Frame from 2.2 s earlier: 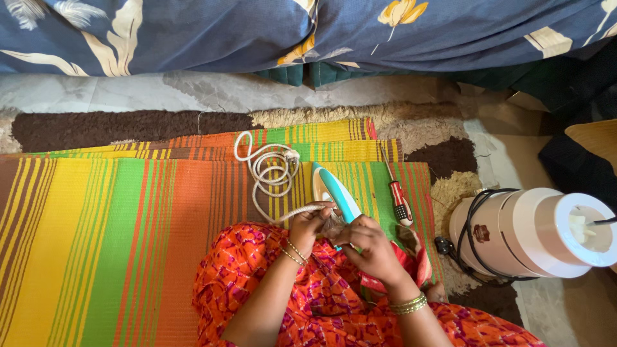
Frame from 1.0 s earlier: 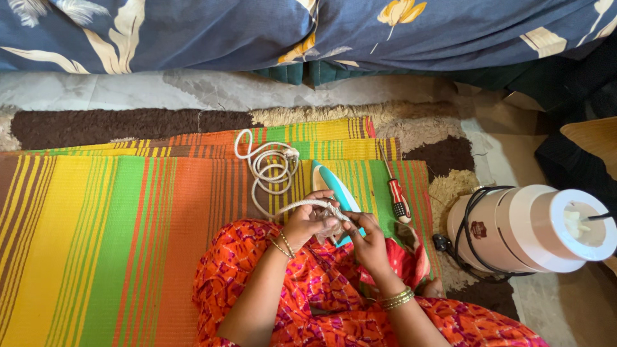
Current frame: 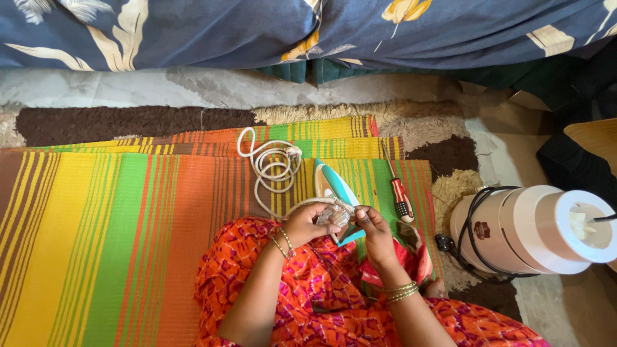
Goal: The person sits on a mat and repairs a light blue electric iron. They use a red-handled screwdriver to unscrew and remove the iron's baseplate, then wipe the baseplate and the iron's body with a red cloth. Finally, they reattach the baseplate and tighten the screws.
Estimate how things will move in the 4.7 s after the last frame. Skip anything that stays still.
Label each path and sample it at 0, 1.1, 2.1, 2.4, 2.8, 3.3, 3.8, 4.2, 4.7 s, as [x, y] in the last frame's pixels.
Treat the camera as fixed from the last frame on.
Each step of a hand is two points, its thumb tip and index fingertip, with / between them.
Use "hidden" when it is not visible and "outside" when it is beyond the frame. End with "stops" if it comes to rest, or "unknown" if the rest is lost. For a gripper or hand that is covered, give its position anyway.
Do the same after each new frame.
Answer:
left hand: [338, 229]/[337, 213] [326, 222]/[328, 219] [331, 219]/[336, 221] [324, 224]/[327, 206] [332, 225]/[341, 215] [334, 223]/[336, 218] [343, 218]/[331, 225] [342, 219]/[335, 225] [337, 219]/[331, 210]
right hand: [361, 213]/[353, 212] [354, 213]/[348, 212] [356, 230]/[350, 204] [358, 232]/[347, 210] [356, 233]/[344, 217] [348, 228]/[345, 222] [348, 222]/[344, 226] [352, 219]/[344, 225] [352, 220]/[356, 214]

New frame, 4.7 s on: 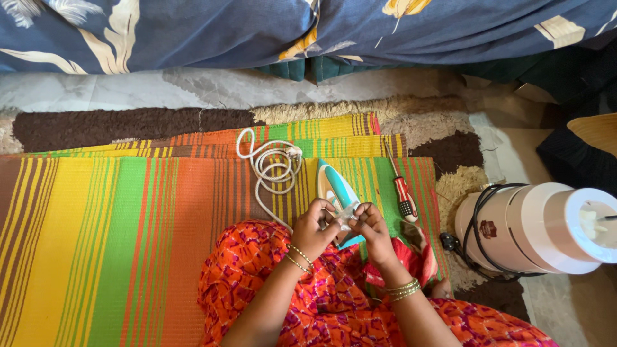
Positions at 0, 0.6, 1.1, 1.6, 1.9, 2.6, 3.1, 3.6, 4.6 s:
left hand: [339, 220]/[332, 211] [326, 217]/[323, 197] [328, 216]/[324, 195] [308, 210]/[311, 202] [328, 211]/[335, 206] [334, 219]/[336, 217] [336, 218]/[338, 216] [334, 221]/[339, 227] [346, 229]/[337, 225]
right hand: [354, 220]/[358, 214] [354, 221]/[363, 210] [346, 229]/[346, 220] [343, 230]/[346, 223] [343, 229]/[345, 221] [349, 238]/[345, 218] [337, 233]/[344, 220] [348, 230]/[349, 222] [351, 220]/[357, 215]

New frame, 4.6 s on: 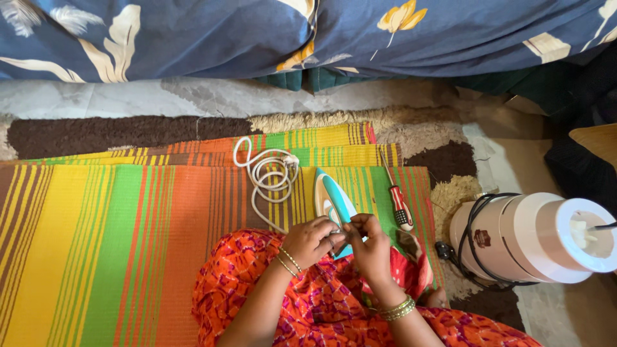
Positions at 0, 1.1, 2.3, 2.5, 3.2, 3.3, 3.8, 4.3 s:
left hand: [343, 237]/[334, 233] [339, 235]/[332, 228] [327, 210]/[315, 196] [322, 203]/[312, 195] [340, 223]/[352, 212] stops
right hand: [348, 227]/[353, 223] [339, 236]/[342, 231] [394, 207]/[392, 205] [384, 209]/[382, 208] [358, 222]/[357, 219] [358, 222]/[357, 219] [359, 227]/[358, 225] [351, 275]/[349, 273]

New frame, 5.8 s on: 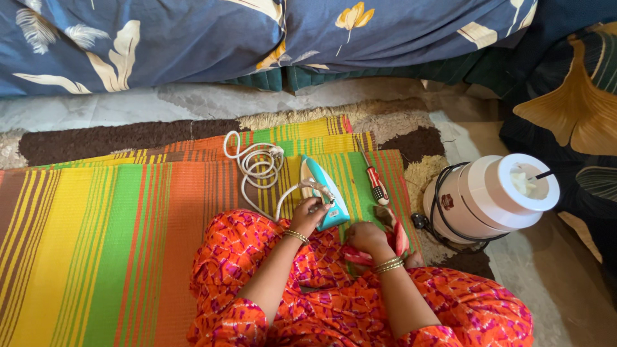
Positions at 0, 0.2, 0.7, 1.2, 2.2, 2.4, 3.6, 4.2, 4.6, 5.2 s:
red cloth: [378, 242] [370, 241] [343, 227] [339, 228] [334, 225] [332, 224] [329, 228] [326, 232] stops
left hand: [329, 206]/[322, 209] [328, 205]/[323, 209] [330, 205]/[324, 210] [330, 205]/[323, 211] [332, 205]/[325, 203] [330, 205]/[325, 205] [314, 205]/[317, 212] [301, 197]/[305, 204] [308, 201]/[308, 199] [326, 207]/[323, 207]
right hand: [348, 239]/[350, 238] [346, 229]/[350, 229] [353, 207]/[355, 211] [350, 210]/[351, 212] [337, 212]/[337, 201] [335, 212]/[334, 200] [331, 216]/[327, 197] [334, 216]/[338, 195] stops

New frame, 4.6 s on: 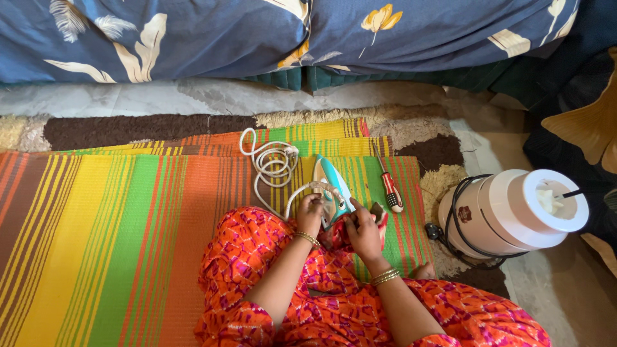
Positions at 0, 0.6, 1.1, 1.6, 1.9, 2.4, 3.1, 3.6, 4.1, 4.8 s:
light blue and white electric iron: [334, 190] [334, 189] [333, 188] [334, 188] [339, 203] [345, 213] [342, 181] [358, 180] [353, 186] [356, 222]
red cloth: [339, 236] [340, 236] [340, 235] [349, 235] [359, 234] [380, 225] [442, 206] [426, 206] stops
left hand: [321, 201]/[321, 199] [340, 209]/[336, 209] [335, 207]/[330, 208] [347, 217]/[331, 212] [340, 207]/[336, 204] [340, 192]/[343, 202] [340, 153]/[332, 167] [364, 153]/[346, 160] [355, 160]/[342, 180] [348, 201]/[350, 212]
right hand: [347, 220]/[353, 199] [348, 220]/[352, 200] [348, 219]/[354, 199] [353, 227]/[363, 208] [378, 221]/[383, 207] [403, 211]/[396, 215] [476, 182]/[480, 183] [396, 187]/[400, 180] [378, 222]/[389, 196] [410, 204]/[419, 197]

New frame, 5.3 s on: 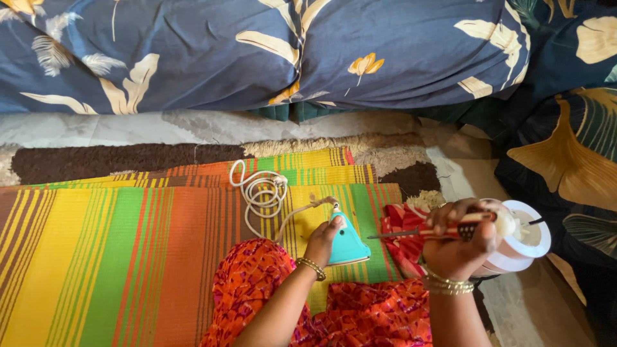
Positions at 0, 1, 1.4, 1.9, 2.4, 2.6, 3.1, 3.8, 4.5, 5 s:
red-handled screwdriver: [439, 231] [390, 231] [389, 241] [381, 234] [365, 226] [370, 216] [381, 214] [385, 229] [382, 235] [383, 228]
left hand: [337, 219]/[339, 234] [344, 221]/[343, 237] [341, 219]/[340, 236] [341, 221]/[340, 236] [345, 222]/[346, 235] [343, 218]/[341, 235] [351, 222]/[348, 232] [345, 217]/[346, 232] stops
right hand: [488, 225]/[476, 211] [403, 244]/[405, 216] [405, 258]/[388, 228] [402, 256]/[383, 229] [367, 249]/[376, 202] [380, 227]/[393, 194] [380, 220]/[400, 196] [402, 241]/[425, 231] [404, 256]/[422, 249] [382, 230]/[409, 215]

